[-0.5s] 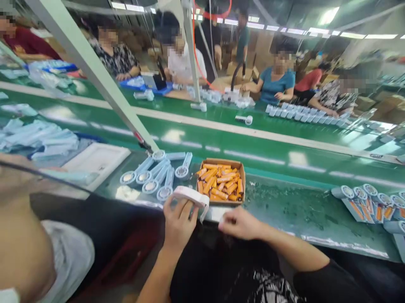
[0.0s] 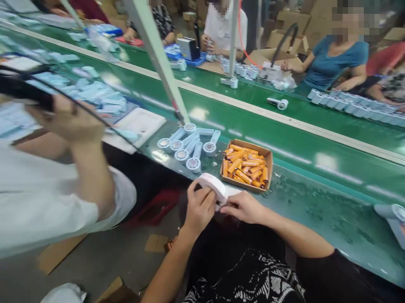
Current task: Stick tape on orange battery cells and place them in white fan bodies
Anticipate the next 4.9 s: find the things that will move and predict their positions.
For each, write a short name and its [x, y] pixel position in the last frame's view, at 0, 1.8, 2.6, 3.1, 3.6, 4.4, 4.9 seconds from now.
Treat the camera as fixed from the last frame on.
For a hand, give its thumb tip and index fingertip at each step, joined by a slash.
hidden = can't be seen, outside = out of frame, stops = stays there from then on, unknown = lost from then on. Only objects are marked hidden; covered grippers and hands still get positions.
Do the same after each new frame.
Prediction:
white tape roll: [213, 188] [232, 201] [225, 194] [233, 193] [238, 184] [245, 165] [245, 164]
orange battery cell: hidden hidden [245, 186] [250, 192] [254, 184] [282, 177] [297, 173]
left hand: [211, 194]/[217, 192] [245, 207]/[237, 203] [220, 200]/[229, 197] [228, 197]/[233, 193] [232, 192]/[239, 187] [251, 183]/[249, 172] [219, 147]/[212, 145]

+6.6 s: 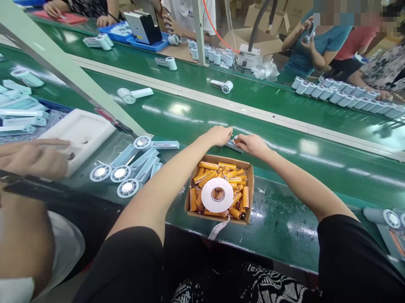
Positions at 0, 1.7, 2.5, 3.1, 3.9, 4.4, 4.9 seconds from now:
white tape roll: [217, 194] [217, 194] [204, 196] [175, 231] [185, 224] [196, 227] [199, 226]
orange battery cell: [239, 143] hidden [298, 167] stops
orange battery cell: hidden hidden hidden hidden [225, 192] [229, 213] [233, 214]
pale blue-white fan body: [233, 144] hidden [239, 181] stops
left hand: [229, 138]/[229, 136] [247, 140]/[246, 137] [205, 215]/[214, 204] [181, 236]/[185, 231] [184, 229]/[192, 227] [189, 234]/[201, 227] [190, 235]/[203, 225]

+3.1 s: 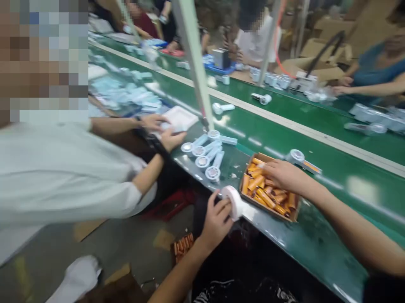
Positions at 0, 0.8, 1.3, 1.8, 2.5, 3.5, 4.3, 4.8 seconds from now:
white tape roll: [231, 203] [242, 199] [249, 205] [250, 206] [270, 207] [270, 188] stops
orange battery cell: hidden [271, 189] [281, 201] [283, 204] [298, 207] [359, 198] [275, 147] [279, 149]
pale blue-white fan body: [220, 137] [220, 137] [220, 137] [220, 137] [220, 137] hidden [267, 147] [271, 148]
pale blue-white fan body: [204, 149] [204, 149] [204, 149] [204, 149] [204, 149] hidden [247, 136] [253, 142]
left hand: [231, 210]/[235, 207] [235, 205]/[243, 205] [237, 211]/[249, 209] [238, 212]/[250, 208] [279, 225]/[273, 210] unknown
right hand: [266, 179]/[260, 177] [268, 195]/[265, 194] [280, 205]/[272, 200] [277, 210]/[272, 194] [294, 206]/[295, 198] [349, 202]/[366, 195] [273, 150]/[270, 144] unknown

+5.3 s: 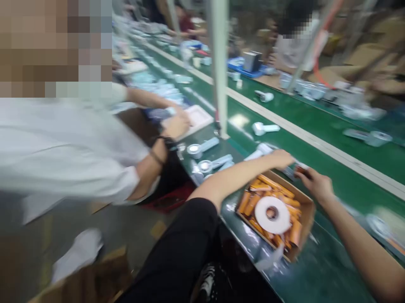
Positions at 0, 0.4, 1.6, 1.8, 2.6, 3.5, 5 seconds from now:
white tape roll: [272, 214] [272, 214] [279, 218] [271, 213] [271, 213] [272, 215] [251, 221]
orange battery cell: [300, 172] [304, 176] [307, 178] [307, 178] [320, 190] [359, 235] [359, 235]
pale blue-white fan body: [290, 168] [292, 174] [296, 176] [298, 173] [313, 186] [348, 229] [348, 229]
left hand: [287, 175]/[288, 168] [284, 170]/[284, 168] [277, 230]/[279, 214] [287, 190]/[290, 184] [286, 184]/[293, 175] [262, 226]/[271, 216] [237, 223]/[254, 224]
right hand: [298, 172]/[298, 176] [296, 177]/[295, 170] [301, 176]/[299, 178] [297, 174]/[297, 177] [313, 189]/[311, 188] [281, 245]/[285, 243] [276, 222]/[283, 233]

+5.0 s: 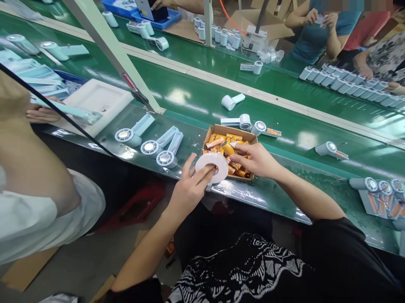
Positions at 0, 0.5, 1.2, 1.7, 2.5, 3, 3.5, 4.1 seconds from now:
white tape roll: [212, 167] [213, 169] [250, 179] [231, 155] stops
orange battery cell: [229, 151] [228, 157] hidden hidden [302, 195] [307, 147] [253, 104] [253, 112]
pale blue-white fan body: [232, 101] [232, 101] [232, 101] [232, 101] [253, 106] [241, 111] [245, 114] [249, 114]
left hand: [204, 177]/[217, 170] [202, 177]/[216, 171] [253, 182]/[254, 174] [244, 199]/[244, 195] [253, 104]/[248, 101] [231, 112]/[234, 114] [238, 118]/[239, 116] [244, 112]/[244, 107]

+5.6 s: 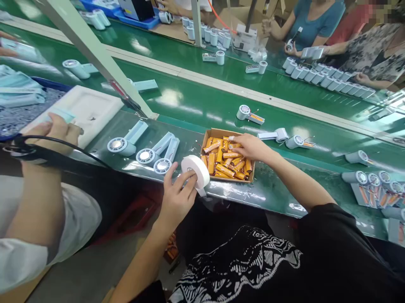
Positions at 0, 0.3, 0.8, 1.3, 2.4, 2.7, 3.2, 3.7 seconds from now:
white tape roll: [196, 172] [208, 173] [223, 178] [221, 178] [233, 163] [239, 167] [240, 167] [234, 166]
orange battery cell: [235, 146] [246, 138] [245, 166] [239, 171] [303, 140] [252, 174] [250, 181] [293, 160]
left hand: [190, 184]/[202, 178] [199, 184]/[215, 176] [214, 186]/[226, 182] [211, 185]/[222, 181] [226, 173]/[240, 165] [243, 184]/[253, 166] [254, 165]/[252, 167] [240, 178]/[239, 175]
right hand: [234, 150]/[229, 143] [252, 134]/[248, 122] [244, 174]/[247, 166] [241, 181]/[236, 161] [296, 143]/[301, 133] [252, 184]/[247, 164] [251, 189]/[241, 171] [289, 162]/[287, 148]

